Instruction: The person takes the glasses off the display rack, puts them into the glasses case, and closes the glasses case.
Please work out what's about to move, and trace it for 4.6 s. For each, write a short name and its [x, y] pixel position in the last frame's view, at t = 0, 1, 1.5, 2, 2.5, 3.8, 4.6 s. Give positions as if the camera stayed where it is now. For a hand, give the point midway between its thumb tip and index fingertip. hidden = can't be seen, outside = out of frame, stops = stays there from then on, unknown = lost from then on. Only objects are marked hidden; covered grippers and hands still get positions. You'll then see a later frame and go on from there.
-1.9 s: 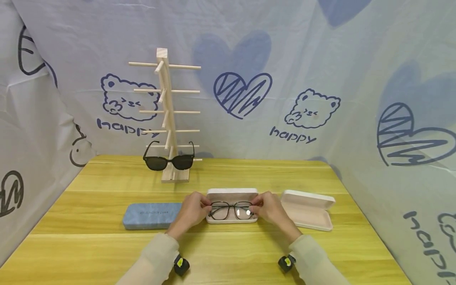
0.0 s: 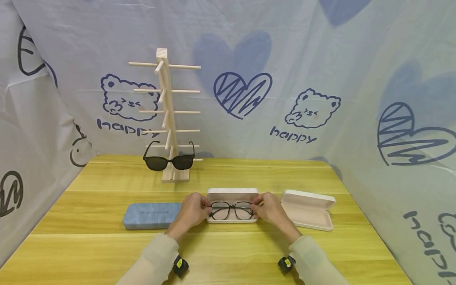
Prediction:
left hand: [211, 204] [212, 186] [213, 189] [214, 192] [214, 194] [215, 199] [214, 203]
right hand: [248, 203] [252, 186] [249, 188] [249, 192] [249, 194] [250, 201] [250, 203]

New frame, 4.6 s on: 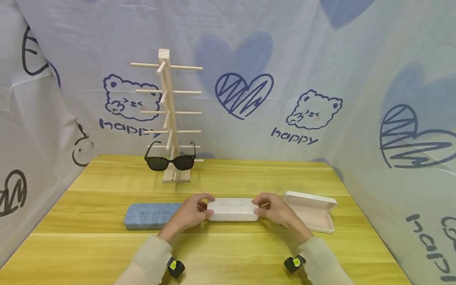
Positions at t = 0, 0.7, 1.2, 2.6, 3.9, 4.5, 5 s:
left hand: [214, 203] [214, 205] [197, 187] [147, 152] [149, 154] [149, 157] [154, 161]
right hand: [250, 204] [250, 205] [250, 192] [205, 160] [193, 158] [193, 160] [196, 160]

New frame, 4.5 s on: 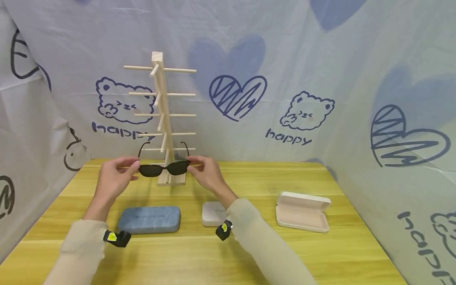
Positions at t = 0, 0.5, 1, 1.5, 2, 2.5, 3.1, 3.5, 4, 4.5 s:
black sunglasses: [164, 169] [168, 171] [175, 175] [186, 179] [196, 183] [200, 187] [202, 189] [204, 190] [206, 192] [208, 192]
left hand: [143, 160] [148, 164] [152, 164] [162, 167] [171, 170] [177, 175] [180, 176] [182, 179] [186, 182] [188, 184]
right hand: [188, 162] [191, 163] [198, 162] [207, 165] [215, 169] [217, 177] [218, 180] [221, 182] [223, 181] [227, 180]

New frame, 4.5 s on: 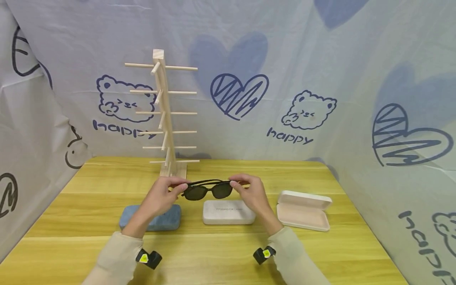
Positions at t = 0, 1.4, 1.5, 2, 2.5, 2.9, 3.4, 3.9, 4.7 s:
black sunglasses: [209, 191] [254, 196] [259, 199] [287, 207] [300, 211] [302, 211] stops
left hand: [189, 182] [233, 186] [238, 188] [259, 196] [272, 200] stops
right hand: [229, 179] [268, 185] [273, 188] [300, 198] [313, 200] [315, 202] [317, 206] [316, 208] [320, 206]

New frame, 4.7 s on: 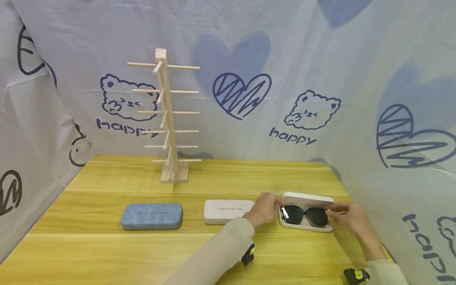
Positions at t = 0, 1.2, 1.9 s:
left hand: [275, 203] [285, 196] [287, 205]

